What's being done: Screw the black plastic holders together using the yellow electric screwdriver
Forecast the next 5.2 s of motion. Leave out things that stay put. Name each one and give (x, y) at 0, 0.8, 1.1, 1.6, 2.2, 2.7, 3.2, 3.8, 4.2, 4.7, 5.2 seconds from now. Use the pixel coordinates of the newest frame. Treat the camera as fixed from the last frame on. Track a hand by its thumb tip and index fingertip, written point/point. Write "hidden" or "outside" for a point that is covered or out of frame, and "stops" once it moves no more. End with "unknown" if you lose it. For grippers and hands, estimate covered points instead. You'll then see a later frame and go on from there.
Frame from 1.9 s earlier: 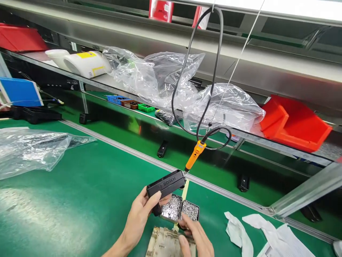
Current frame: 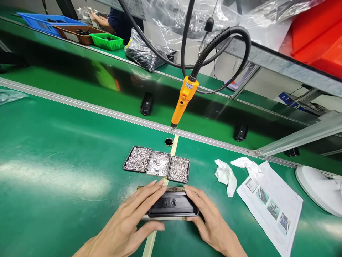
yellow electric screwdriver: (184, 101) (184, 101) (184, 101) (184, 101) (184, 101) (184, 101) (184, 101) (184, 101) (184, 101) (182, 102) (210, 132)
small metal washer: hidden hidden hidden hidden (156, 162) (170, 199) (172, 200) stops
left hand: (157, 216)/(164, 189) (157, 212)/(168, 189) (151, 210)/(164, 186) (158, 163)/(157, 167) (158, 162)/(157, 167) (164, 198)/(171, 199) (164, 216)/(179, 202) (138, 159)/(139, 155) (138, 157)/(141, 163) (141, 154)/(146, 157) (159, 170)/(162, 166)
right hand: (191, 215)/(187, 192) (193, 215)/(188, 192) (181, 221)/(186, 190) (179, 223)/(187, 187) (185, 232)/(190, 182) (197, 226)/(192, 180) (203, 217)/(195, 178) (206, 200)/(198, 175) (202, 180)/(196, 167) (174, 106)/(181, 96) (194, 122)/(191, 126)

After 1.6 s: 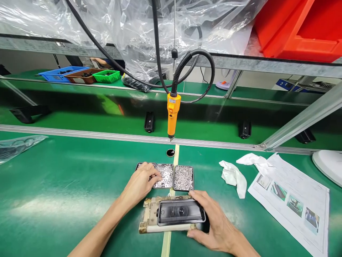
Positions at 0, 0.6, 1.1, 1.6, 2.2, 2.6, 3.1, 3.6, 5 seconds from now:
yellow electric screwdriver: (173, 115) (173, 115) (173, 115) (173, 115) (173, 115) (173, 115) (172, 115) (189, 138) (174, 146)
small metal washer: hidden (159, 174) (177, 209) (179, 210) stops
left hand: (162, 175)/(161, 179) (160, 174)/(160, 179) (169, 209)/(177, 209) (172, 228)/(184, 210) (143, 174)/(144, 171) (143, 173)/(146, 178) (144, 169)/(150, 171) (162, 182)/(165, 177) (164, 185)/(170, 172)
right hand: (190, 234)/(192, 194) (195, 243)/(194, 189) (205, 233)/(196, 187) (209, 223)/(198, 184) (211, 205)/(201, 180) (206, 185)/(198, 172) (165, 120)/(171, 110) (177, 132)/(176, 135) (160, 145)/(162, 148)

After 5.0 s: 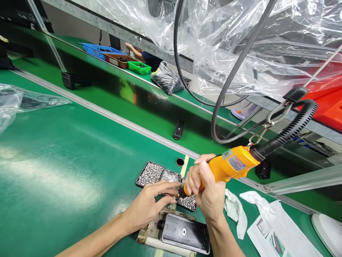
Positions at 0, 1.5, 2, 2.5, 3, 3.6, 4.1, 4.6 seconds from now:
black plastic holder: (184, 233) (183, 224) (183, 226) (183, 226) (183, 227) (184, 233) (183, 234) (181, 235)
yellow electric screwdriver: (222, 169) (200, 143) (204, 143) (202, 143) (202, 142) (254, 194) (239, 220) (224, 221)
small silver screw: (177, 196) (179, 159) (178, 159) (178, 160) (178, 159) (191, 220) (178, 235) (174, 227)
left hand: (173, 197)/(182, 185) (177, 237)/(184, 215) (176, 236)/(183, 215) (175, 237)/(182, 216) (174, 239)/(183, 217) (177, 246)/(181, 220) (177, 243)/(181, 220) outside/(185, 219)
right hand: (202, 161)/(199, 164) (190, 137)/(191, 141) (195, 136)/(196, 140) (192, 136)/(195, 140) (192, 136)/(194, 141) (239, 172)/(232, 176) (217, 197)/(212, 204) (213, 208)/(210, 208)

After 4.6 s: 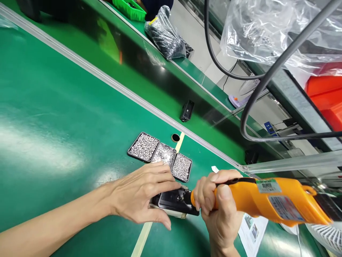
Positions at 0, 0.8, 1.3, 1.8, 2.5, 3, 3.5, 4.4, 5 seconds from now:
black plastic holder: (175, 201) (176, 201) (174, 200) (176, 201) (175, 201) (188, 202) (170, 160) (169, 163) (170, 158)
yellow electric screwdriver: hidden hidden hidden hidden hidden (246, 136) (228, 102) stops
crumpled white cloth: (215, 170) (215, 170) (215, 170) (215, 170) (215, 170) (215, 170) (222, 180) (175, 164) (224, 176)
left hand: (172, 226)/(182, 189) (167, 210)/(178, 191) (168, 209)/(180, 192) (170, 207)/(183, 191) (169, 208)/(180, 194) (192, 211)/(197, 188) (171, 145)/(181, 156) (168, 148)/(176, 152) (169, 145)/(180, 156)
right hand: (224, 182)/(220, 182) (208, 188)/(207, 189) unknown

